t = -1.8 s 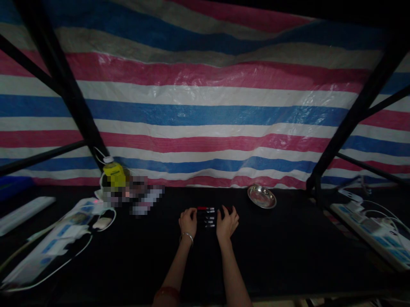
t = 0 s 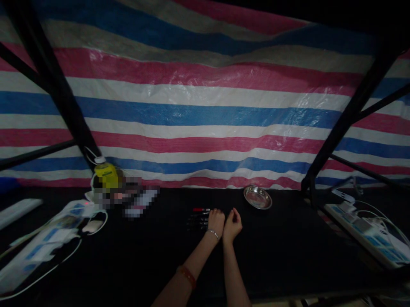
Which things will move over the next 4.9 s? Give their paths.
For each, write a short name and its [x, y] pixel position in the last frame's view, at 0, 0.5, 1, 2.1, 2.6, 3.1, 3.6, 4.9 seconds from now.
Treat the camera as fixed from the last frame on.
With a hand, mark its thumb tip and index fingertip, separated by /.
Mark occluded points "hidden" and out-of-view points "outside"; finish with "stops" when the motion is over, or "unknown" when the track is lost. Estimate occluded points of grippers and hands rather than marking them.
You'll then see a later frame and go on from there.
left hand: [223, 215]/[226, 219] [219, 221]/[224, 219] [210, 218]/[215, 215] [214, 220]/[217, 210] [197, 214]/[195, 209] [199, 216]/[194, 209] [193, 217]/[193, 208] [190, 218]/[193, 211]
right hand: [234, 211]/[233, 208] [229, 210]/[225, 211] [217, 211]/[214, 216] [214, 211]/[211, 211] [217, 209]/[219, 207] [212, 207]/[212, 206] [210, 207]/[211, 203] [209, 213]/[203, 214]

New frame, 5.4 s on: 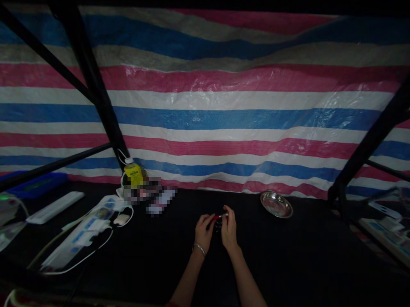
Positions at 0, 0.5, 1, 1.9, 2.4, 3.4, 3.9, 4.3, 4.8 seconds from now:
left hand: [214, 220]/[216, 215] [215, 220]/[216, 214] [209, 217]/[208, 212] [209, 218]/[210, 217] [210, 218]/[209, 211] [220, 219]/[215, 209] stops
right hand: [226, 215]/[224, 207] [223, 215]/[224, 206] [227, 211]/[226, 209] [228, 213]/[226, 210] [224, 217]/[220, 209] [233, 218]/[228, 212] [231, 216]/[230, 211] stops

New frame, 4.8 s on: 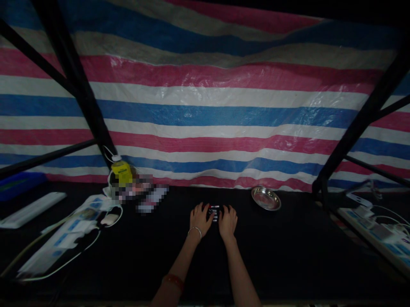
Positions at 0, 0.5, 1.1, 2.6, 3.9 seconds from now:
left hand: [213, 213]/[209, 204] [212, 215]/[215, 209] [212, 215]/[214, 207] [211, 215]/[213, 215] [210, 217]/[211, 218]
right hand: [223, 212]/[224, 205] [224, 215]/[219, 207] [223, 213]/[219, 206] [224, 213]/[220, 207] [222, 216]/[216, 210]

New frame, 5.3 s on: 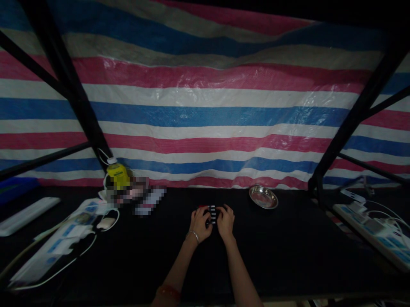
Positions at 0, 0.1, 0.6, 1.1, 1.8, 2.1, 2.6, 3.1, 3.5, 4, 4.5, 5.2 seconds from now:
black pen: [209, 223] [209, 223] [207, 223] [207, 223] [207, 223] [207, 223] [213, 225] [231, 208] [225, 204] [212, 217] [210, 220] [209, 223]
left hand: [208, 226]/[211, 221] [209, 225]/[211, 222] [207, 221]/[208, 217] [189, 211]/[191, 213] [188, 212]/[187, 212] [190, 210]/[188, 211] [190, 211]/[189, 210] [189, 210]/[187, 210] [197, 209]/[193, 203] [213, 223]/[213, 216] [212, 221]/[209, 221] [213, 224]/[208, 221]
right hand: [223, 214]/[217, 208] [222, 214]/[217, 208] [224, 212]/[218, 207] [225, 211]/[221, 207] [223, 212]/[219, 210] [215, 217]/[215, 215] [212, 227]/[211, 223] [232, 208]/[230, 208] [228, 209]/[226, 209] [215, 218]/[213, 218] [230, 212]/[230, 206] [226, 218]/[219, 210]

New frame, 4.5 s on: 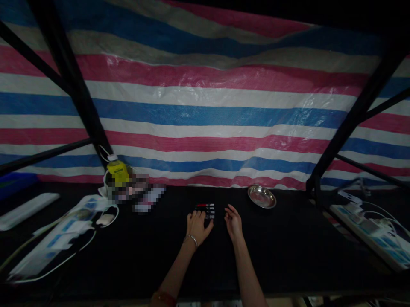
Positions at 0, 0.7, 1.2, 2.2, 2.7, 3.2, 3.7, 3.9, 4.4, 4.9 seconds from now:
black pen: [208, 216] [208, 216] [208, 216] [208, 216] [208, 217] [216, 210] [231, 205] [223, 206] [209, 214] [209, 213]
left hand: [211, 220]/[207, 219] [211, 222]/[206, 220] [208, 225]/[206, 219] [204, 223]/[206, 222] [203, 223]/[206, 221] [198, 217]/[199, 210] [198, 218]/[198, 209] [203, 216]/[199, 206] [205, 217]/[204, 208] [207, 218]/[209, 211]
right hand: [228, 210]/[229, 205] [224, 217]/[218, 208] [219, 216]/[215, 211] [214, 218]/[212, 213] [214, 218]/[212, 213] [220, 210]/[219, 208] [232, 207]/[231, 207] [228, 208]/[227, 207] [217, 215]/[215, 213] [216, 215]/[214, 211]

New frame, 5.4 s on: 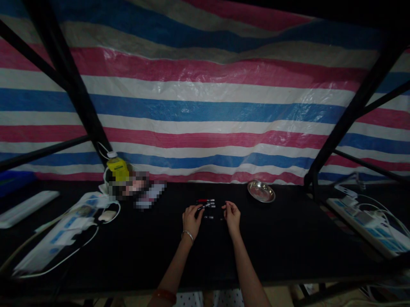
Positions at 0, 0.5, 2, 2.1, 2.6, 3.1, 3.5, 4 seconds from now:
black pen: hidden hidden [207, 208] [208, 209] [215, 207] [225, 201] [220, 201] [208, 209]
right hand: [227, 203]/[226, 202] [225, 205]/[222, 205] [217, 211]/[214, 206] [218, 211]/[215, 207] [219, 207]/[217, 207] [226, 202]/[226, 201] [224, 203]/[223, 201] [213, 211]/[212, 208]

